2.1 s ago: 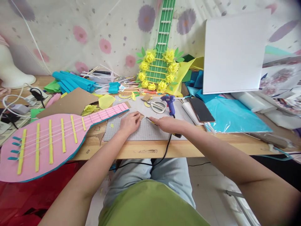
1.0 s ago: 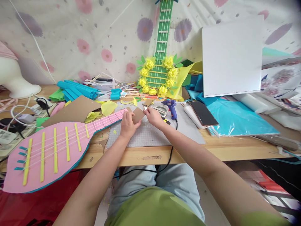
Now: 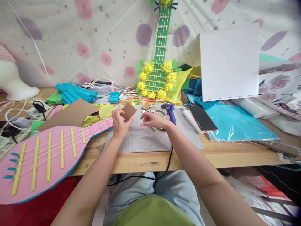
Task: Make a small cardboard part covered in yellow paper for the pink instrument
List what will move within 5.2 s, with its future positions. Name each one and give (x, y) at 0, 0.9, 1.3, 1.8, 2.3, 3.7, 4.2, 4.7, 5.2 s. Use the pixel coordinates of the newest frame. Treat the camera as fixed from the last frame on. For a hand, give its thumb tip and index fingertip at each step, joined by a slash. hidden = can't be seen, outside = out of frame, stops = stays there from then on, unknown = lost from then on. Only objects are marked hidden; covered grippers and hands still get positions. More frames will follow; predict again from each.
small brown cardboard piece: (128, 112) (136, 110) (134, 110) (134, 110) (133, 110) (133, 111) (135, 109) (142, 116) (140, 118)
black and yellow utility knife: (160, 127) (160, 127) (160, 127) (160, 127) (160, 127) (160, 127) (160, 127) (159, 124) (152, 118)
pink cardboard instrument: (52, 157) (55, 155) stops
left hand: (131, 117)/(125, 114) (127, 122)/(124, 112) (128, 123)/(124, 113) (126, 121)/(124, 114) (127, 121)/(124, 116) (127, 122)/(125, 116) (135, 117)/(131, 107) (142, 122)/(138, 114) (141, 124)/(138, 117)
right hand: (140, 123)/(141, 120) (138, 111)/(138, 112) (136, 111)/(137, 114) (135, 111)/(137, 114) (134, 111)/(136, 114) (134, 112)/(136, 113) (137, 109)/(138, 113) (148, 112)/(148, 114) (145, 116)/(146, 115)

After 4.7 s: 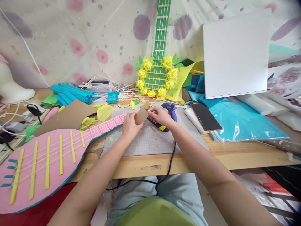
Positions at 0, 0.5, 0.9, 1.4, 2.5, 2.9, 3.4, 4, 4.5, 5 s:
small brown cardboard piece: (141, 116) (139, 119) (140, 120) (140, 120) (141, 120) (141, 119) (142, 118) (142, 120) (142, 123) (144, 124)
black and yellow utility knife: (159, 124) (152, 118) (152, 117) (155, 119) (151, 122) (151, 121) (151, 120) (150, 120) (153, 118) (155, 116)
left hand: (142, 123)/(138, 114) (141, 125)/(137, 117) (142, 126)/(137, 121) (141, 126)/(142, 125) (142, 125)/(144, 124) (142, 125)/(144, 124) (142, 125)/(144, 124) (142, 125)/(143, 123) (137, 128)/(139, 113) (138, 128)/(142, 117)
right hand: (148, 112)/(148, 114) (144, 117)/(146, 116) (151, 122)/(154, 115) (152, 117)/(151, 113) (147, 121)/(142, 114) (148, 121)/(143, 114) (148, 121)/(142, 114) (148, 120)/(142, 113) (150, 123)/(151, 110) (159, 119)/(154, 110)

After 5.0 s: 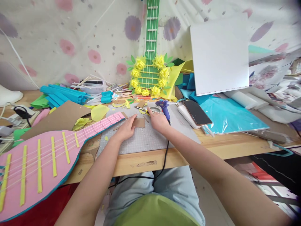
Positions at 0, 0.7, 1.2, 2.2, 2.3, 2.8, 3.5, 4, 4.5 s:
black and yellow utility knife: (150, 114) (145, 116) (145, 120) (146, 120) (146, 120) (147, 120) (146, 120) (146, 115) (145, 117)
left hand: (134, 127)/(137, 115) (134, 127)/(134, 118) (137, 129)/(137, 124) (135, 127)/(140, 123) (135, 127)/(140, 123) (127, 129)/(138, 119) (134, 128)/(141, 124) stops
right hand: (154, 116)/(149, 108) (144, 119)/(142, 109) (141, 120)/(137, 110) (141, 119)/(138, 109) (141, 119)/(138, 109) (141, 119)/(138, 111) (142, 120)/(138, 113) (145, 117)/(139, 112) (142, 118)/(135, 114)

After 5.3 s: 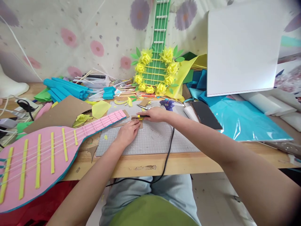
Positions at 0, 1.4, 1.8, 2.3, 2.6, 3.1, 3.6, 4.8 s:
black and yellow utility knife: (147, 117) (146, 109) (145, 103) (146, 116) (145, 116) (145, 117) (146, 117) (156, 117)
right hand: (144, 119)/(138, 114) (148, 106)/(146, 103) (143, 105)/(144, 101) (143, 119)/(137, 113) (141, 119)/(136, 114) (141, 118)/(135, 113) (143, 118)/(137, 114) (155, 118)/(148, 113)

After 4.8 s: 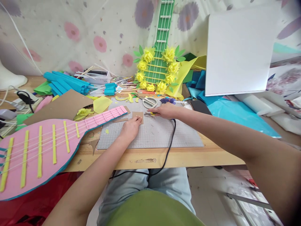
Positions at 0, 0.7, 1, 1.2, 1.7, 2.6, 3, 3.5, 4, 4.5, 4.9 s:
black and yellow utility knife: (156, 114) (145, 112) (144, 111) (145, 111) (146, 111) (153, 111) (155, 113) (145, 110) (147, 111) (153, 111) (155, 112)
blue hot glue gun: (168, 101) (168, 101) (168, 101) (168, 101) (168, 101) (173, 109) (170, 115) (174, 108) stops
right hand: (155, 114)/(148, 110) (143, 114)/(137, 110) (142, 113)/(135, 109) (143, 112)/(136, 109) (145, 112)/(139, 109) (152, 113)/(145, 109) (153, 114)/(147, 110) (144, 111)/(138, 107) (145, 113)/(139, 109) (152, 113)/(145, 110) (155, 114)/(148, 109)

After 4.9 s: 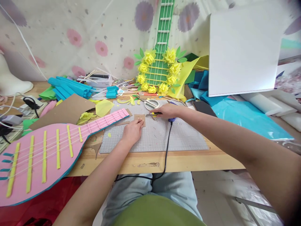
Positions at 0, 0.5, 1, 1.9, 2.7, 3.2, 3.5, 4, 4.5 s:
small brown cardboard piece: (140, 119) (140, 120) (137, 115) (139, 124) (133, 122) (139, 122) stops
black and yellow utility knife: (158, 114) (149, 112) (153, 116) (153, 116) (153, 116) (153, 116) (150, 113) (156, 115) (158, 115)
left hand: (142, 125)/(144, 122) (141, 125)/(138, 118) (139, 122)/(133, 111) (143, 116)/(139, 119) (134, 113)/(136, 117) (143, 122)/(139, 111) (138, 125)/(136, 112) (140, 127)/(142, 126) (140, 128)/(144, 123)
right hand: (157, 116)/(150, 111) (142, 112)/(143, 103) (138, 108)/(142, 112) (140, 114)/(144, 118) (141, 104)/(143, 107) (149, 111)/(150, 101) (147, 117)/(147, 104) (155, 113)/(153, 114) (155, 112)/(155, 112)

